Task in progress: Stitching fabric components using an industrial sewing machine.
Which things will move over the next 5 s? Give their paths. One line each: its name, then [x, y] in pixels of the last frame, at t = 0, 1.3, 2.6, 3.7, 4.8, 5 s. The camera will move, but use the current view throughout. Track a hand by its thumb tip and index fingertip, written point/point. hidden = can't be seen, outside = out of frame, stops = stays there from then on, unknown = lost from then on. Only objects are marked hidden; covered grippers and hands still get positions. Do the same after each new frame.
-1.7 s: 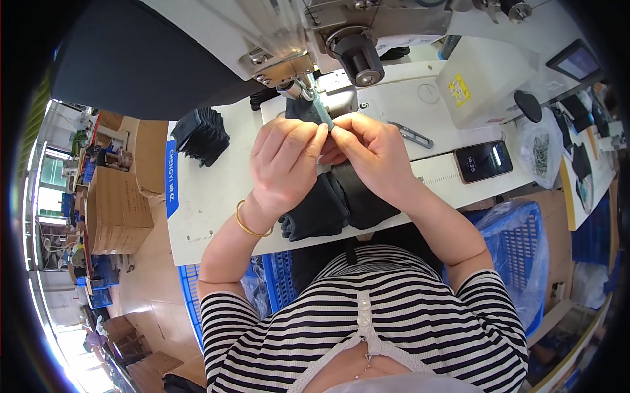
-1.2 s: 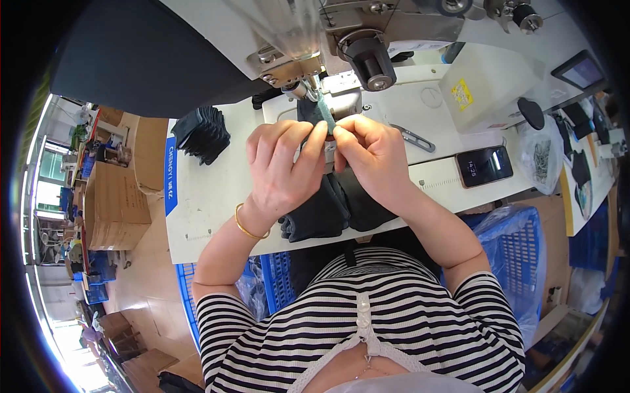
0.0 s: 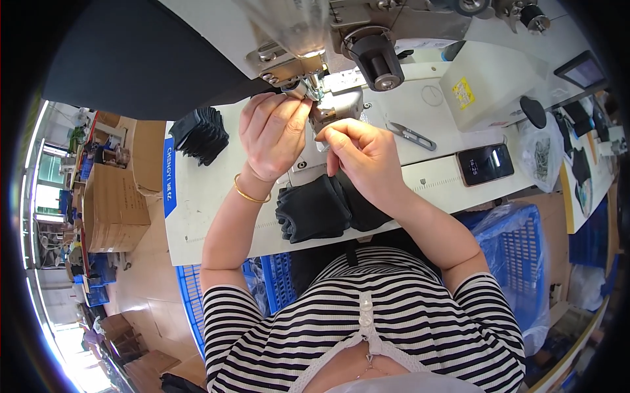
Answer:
dark fabric panel with grey-green edging: [308, 102] [299, 115] [249, 177] stops
dark fabric panel with grey-green edging: [313, 206] [313, 206] [319, 209] [336, 204] [323, 171] [314, 158]
smooth black leather-like panel: hidden [366, 190] [365, 189] [364, 212] [336, 201] [330, 198]
left hand: [301, 113]/[307, 101] [299, 112]/[293, 96] [317, 188]/[319, 182] [337, 177]/[334, 166] [306, 138]/[305, 129] [309, 119]/[310, 112]
right hand: [330, 134]/[322, 145] [360, 153]/[360, 147] [378, 165]/[377, 154] [354, 179]/[355, 173] [353, 171]/[352, 169] [348, 157]/[345, 159]

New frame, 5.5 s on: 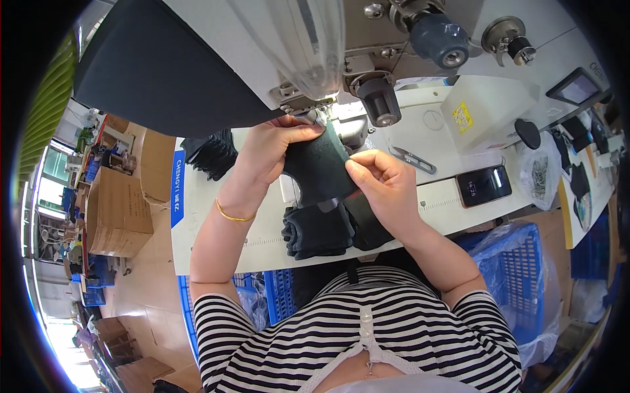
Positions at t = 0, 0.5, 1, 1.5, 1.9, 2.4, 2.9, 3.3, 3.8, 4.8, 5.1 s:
dark fabric panel with grey-green edging: [319, 164] [316, 163] [317, 162] [311, 155] [306, 146] [324, 148] [321, 137] [319, 137] [322, 139] [321, 133] [320, 130]
smooth black leather-like panel: [329, 205] [324, 200] [320, 200] [314, 188] [304, 176] hidden hidden hidden hidden hidden hidden
left hand: [315, 128]/[312, 123] [312, 124]/[309, 112] [311, 125]/[308, 111] [296, 107]/[296, 94] [293, 98]/[294, 92] [327, 163]/[321, 139] [322, 169]/[330, 152] [322, 172]/[333, 156] [320, 168]/[331, 155] [309, 150]/[317, 130] [308, 140]/[315, 124]
right hand: [351, 165]/[346, 168] [348, 162]/[342, 166] [349, 175]/[338, 174] [343, 159]/[333, 161] [335, 150]/[326, 150] [340, 158]/[333, 152] [347, 157]/[338, 162] [345, 155]/[338, 161] [343, 158]/[341, 169] [337, 153]/[330, 159] [335, 157]/[329, 166]

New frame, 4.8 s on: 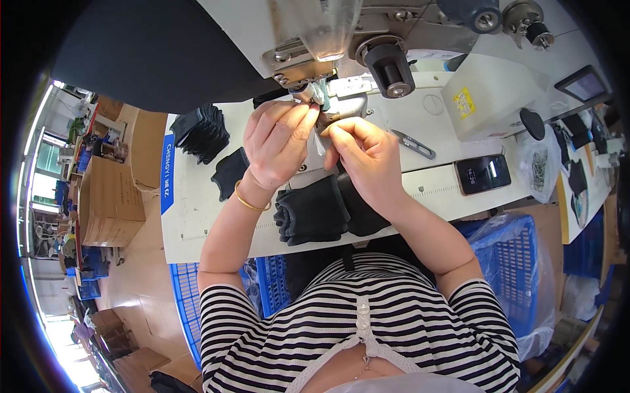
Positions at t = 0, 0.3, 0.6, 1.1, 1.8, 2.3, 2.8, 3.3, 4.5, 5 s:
dark fabric panel with grey-green edging: [317, 111] [317, 107] [315, 106] [307, 111] [233, 174] [231, 179] stops
dark fabric panel with grey-green edging: [312, 209] [312, 209] [312, 209] [312, 209] [312, 209] [312, 209] [325, 211] [326, 213] [339, 199] [341, 178]
smooth black leather-like panel: [363, 211] [363, 211] [363, 211] [363, 211] [363, 211] [363, 211] [360, 199] [355, 220] [369, 213] [345, 206]
left hand: [303, 128]/[312, 107] [303, 119]/[311, 101] [305, 115]/[308, 102] [303, 114]/[308, 103] [225, 192]/[226, 175] [324, 193]/[319, 179] [323, 191]/[318, 181] [324, 182]/[323, 178] [333, 169]/[332, 159] [310, 149]/[308, 141]
right hand: [334, 132]/[326, 139] [332, 136]/[324, 146] [328, 143]/[323, 153] [344, 162]/[340, 164] [371, 184]/[383, 156] [376, 182]/[382, 160] [387, 177]/[392, 168] [355, 187]/[352, 174] [354, 182]/[353, 170] [360, 186]/[358, 177]

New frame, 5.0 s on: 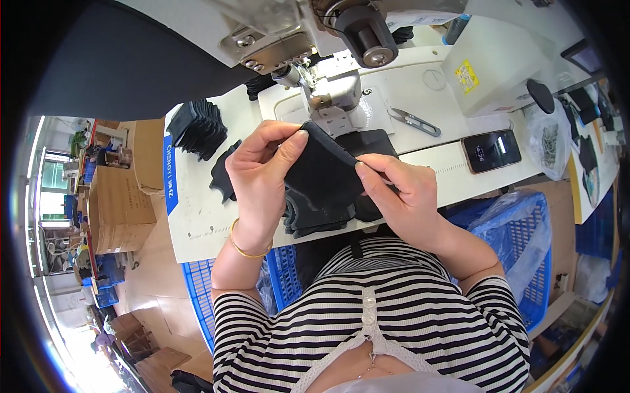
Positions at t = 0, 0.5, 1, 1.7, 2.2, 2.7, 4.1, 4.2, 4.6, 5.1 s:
dark fabric panel with grey-green edging: [321, 171] [296, 151] [295, 134] [295, 134] [290, 131] [287, 114] [302, 101] [302, 100] stops
smooth black leather-like panel: [331, 202] [307, 196] [302, 180] [302, 177] [294, 172] [287, 151] hidden hidden hidden hidden
left hand: [302, 137]/[299, 129] [301, 105]/[301, 99] [299, 91]/[299, 86] [297, 89]/[294, 78] [287, 85]/[289, 76] [266, 59]/[269, 45] [311, 140]/[317, 123] [309, 147]/[318, 122] [315, 142]/[329, 126] [304, 143]/[313, 116]
right hand: [358, 173]/[356, 162] [348, 147]/[340, 149] [347, 135]/[336, 136] [346, 132]/[334, 133] [342, 136]/[329, 136] [331, 120]/[320, 121] [335, 127]/[331, 131] [335, 127]/[330, 132] [334, 125]/[334, 133] [330, 118]/[328, 131]

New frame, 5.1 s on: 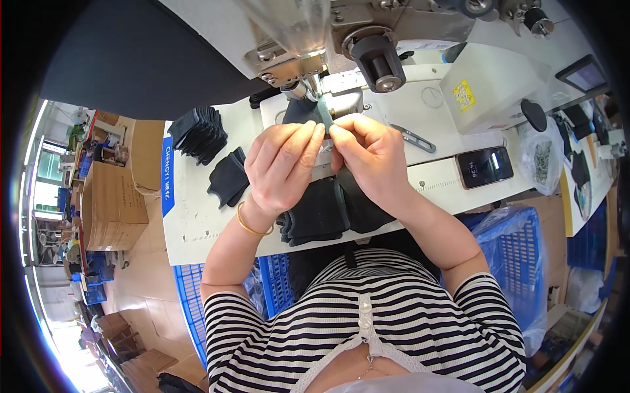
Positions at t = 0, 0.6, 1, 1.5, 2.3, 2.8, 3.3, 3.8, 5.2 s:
dark fabric panel with grey-green edging: [307, 111] [309, 108] [308, 107] [308, 108] [235, 175] [229, 180] stops
dark fabric panel with grey-green edging: [315, 210] [315, 210] [315, 210] [315, 210] [315, 210] [315, 210] [315, 214] [318, 222] [324, 185]
smooth black leather-like panel: [365, 206] [365, 206] [365, 206] [365, 206] [365, 206] [365, 206] [355, 195] [355, 221] hidden
left hand: [307, 154]/[318, 129] [299, 118]/[305, 103] [298, 112]/[303, 100] [299, 110]/[302, 100] [214, 188]/[212, 162] [325, 196]/[320, 180] [318, 195]/[317, 187] [323, 184]/[318, 178] [298, 149]/[297, 137]
right hand: [333, 131]/[330, 144] [330, 134]/[323, 143] [326, 140]/[319, 149] [325, 148]/[319, 157] [370, 176]/[382, 150] [372, 174]/[378, 158] [391, 162]/[394, 155] [351, 185]/[347, 172] [353, 185]/[348, 177]

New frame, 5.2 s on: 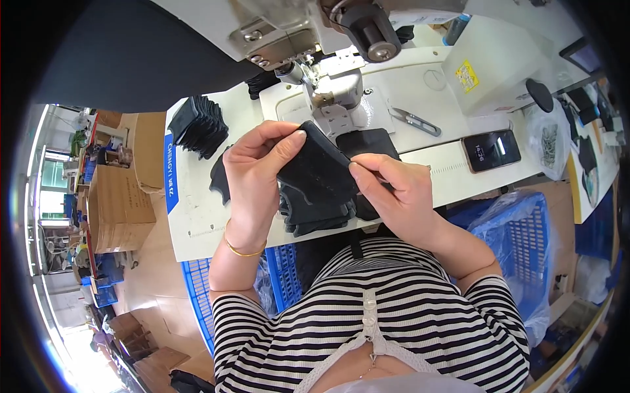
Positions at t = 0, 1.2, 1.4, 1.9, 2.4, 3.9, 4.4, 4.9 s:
dark fabric panel with grey-green edging: [317, 167] [309, 132] [306, 130] [301, 127] [295, 113] [310, 100] [300, 96] [310, 93]
smooth black leather-like panel: hidden [314, 174] [312, 171] [307, 165] [296, 145] hidden hidden hidden
left hand: [299, 138]/[297, 125] [303, 94]/[303, 86] [297, 87]/[293, 76] [295, 85]/[296, 74] [271, 60]/[271, 46] [308, 135]/[321, 118] [306, 136]/[314, 113] [297, 109]/[304, 90]
right hand: [357, 173]/[351, 164] [349, 131]/[339, 135] [346, 130]/[336, 131] [344, 137]/[333, 136] [331, 115]/[321, 116] [339, 123]/[339, 132] [332, 113]/[328, 125] [333, 117]/[324, 126]

